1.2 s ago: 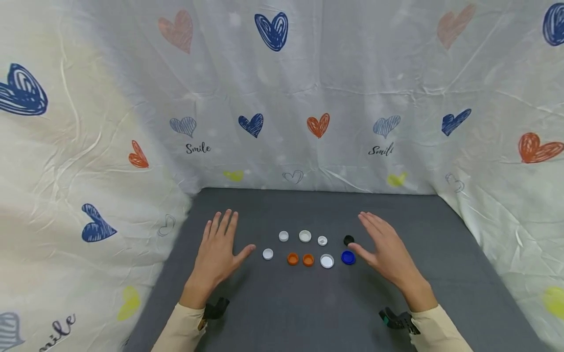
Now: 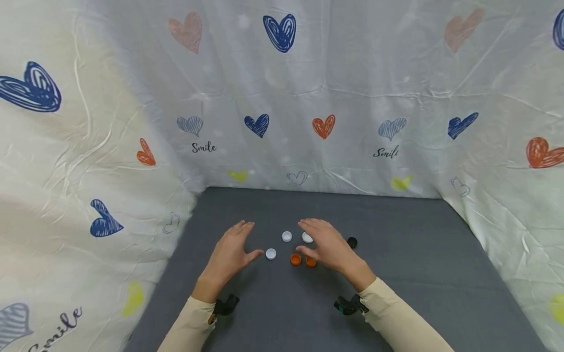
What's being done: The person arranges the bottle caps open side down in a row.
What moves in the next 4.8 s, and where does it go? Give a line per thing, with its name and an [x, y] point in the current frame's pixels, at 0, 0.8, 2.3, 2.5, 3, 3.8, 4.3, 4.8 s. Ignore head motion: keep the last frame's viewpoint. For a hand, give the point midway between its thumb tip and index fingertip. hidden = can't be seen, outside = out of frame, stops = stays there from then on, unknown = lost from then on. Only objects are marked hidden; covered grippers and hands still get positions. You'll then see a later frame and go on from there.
small white bottle cap with green logo: [271, 253] [271, 253] [271, 257] [273, 254] [278, 248] [288, 251] [290, 254] [287, 251]
left hand: [256, 240] [264, 248] [268, 258] [269, 255] [274, 249] [282, 253] stops
right hand: [296, 237] [279, 249] [274, 260] [274, 257] [278, 250] [287, 254] [288, 258] [294, 256]

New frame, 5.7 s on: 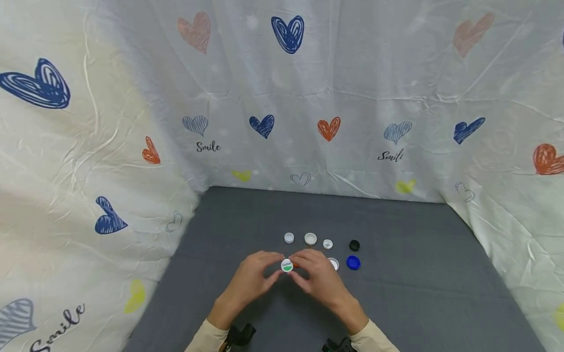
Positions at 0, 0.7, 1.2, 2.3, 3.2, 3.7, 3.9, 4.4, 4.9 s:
small white bottle cap with green logo: [286, 265] [269, 279] [268, 284] stops
left hand: [282, 267] [265, 281] [265, 285] [271, 272] [288, 254] [293, 257] [294, 259] stops
right hand: [286, 268] [269, 280] [268, 286] [280, 273] [304, 256] [302, 257] [302, 258] [300, 264] [299, 262]

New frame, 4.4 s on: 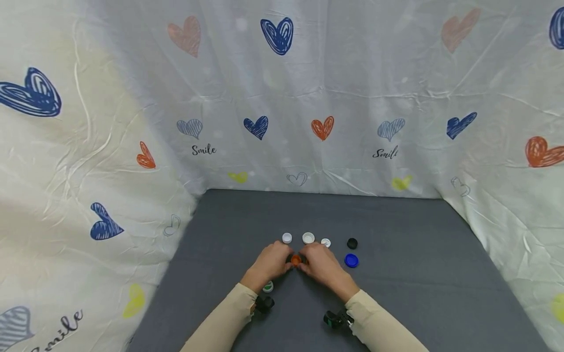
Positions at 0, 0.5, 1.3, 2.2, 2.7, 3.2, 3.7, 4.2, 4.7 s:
orange bottle cap: [295, 260] [296, 259] [298, 252] [303, 251] [302, 251] [298, 251] [301, 258] [301, 264] [292, 280]
left hand: [290, 263] [292, 262] [297, 254] [296, 254] [296, 254] [293, 253] [296, 257] [297, 267] [289, 281]
right hand: [298, 263] [297, 261] [297, 254] [302, 253] [303, 253] [304, 255] [303, 260] [301, 268] [292, 282]

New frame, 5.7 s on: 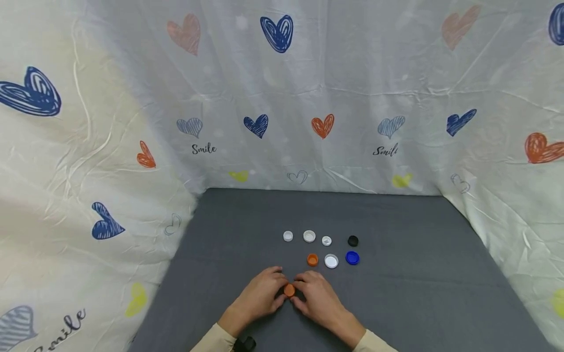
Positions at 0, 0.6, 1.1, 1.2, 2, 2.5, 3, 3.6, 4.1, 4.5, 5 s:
orange bottle cap: [313, 259] [313, 259] [313, 259] [313, 259] [313, 259] [313, 260] [314, 259] [315, 248] stops
left hand: [285, 290] [288, 265] [301, 253] [303, 252] [308, 261] [307, 263] [310, 260] [313, 250] stops
right hand: [290, 293] [305, 269] [318, 254] [318, 254] [316, 259] [314, 261] [313, 260] [316, 250] stops

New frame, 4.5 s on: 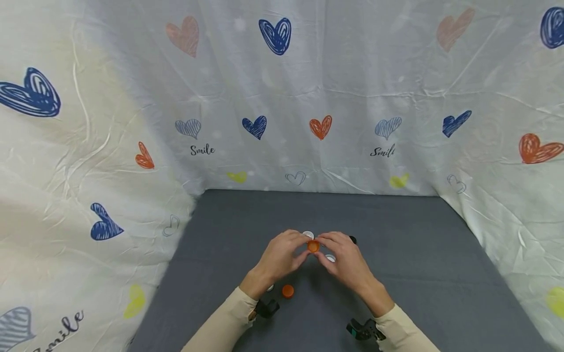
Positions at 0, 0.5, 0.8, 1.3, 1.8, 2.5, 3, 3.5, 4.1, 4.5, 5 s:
orange bottle cap: [313, 246] [314, 244] [314, 244] [312, 247] [314, 249] [315, 264] [311, 287] [312, 295] stops
left hand: [309, 248] [310, 245] [309, 245] [309, 248] [307, 246] [311, 266] [306, 287] [308, 297] [308, 288] [311, 264] [320, 257]
right hand: [313, 248] [313, 247] [315, 246] [314, 249] [315, 251] [315, 268] [310, 289] [311, 297] [316, 293] [329, 266] [333, 258]

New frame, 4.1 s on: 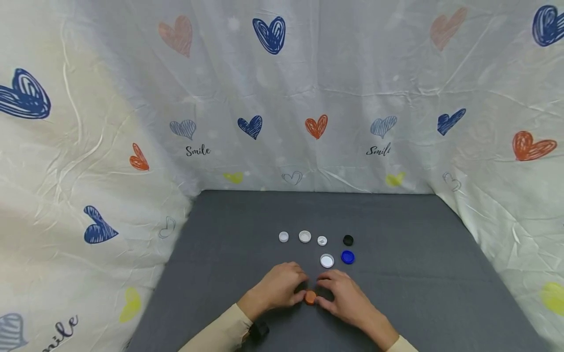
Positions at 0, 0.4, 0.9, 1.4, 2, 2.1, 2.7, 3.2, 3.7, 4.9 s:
large white bottle cap: [327, 260] [327, 260] [327, 260] [327, 260] [328, 260] [328, 260] [326, 254] [324, 246] [320, 250] [318, 247]
left hand: [305, 288] [308, 264] [317, 257] [320, 261] [318, 262] [318, 262] [317, 257] [318, 248] [313, 251] [311, 248]
right hand: [313, 293] [326, 266] [330, 258] [331, 259] [329, 262] [329, 262] [327, 256] [325, 250] stops

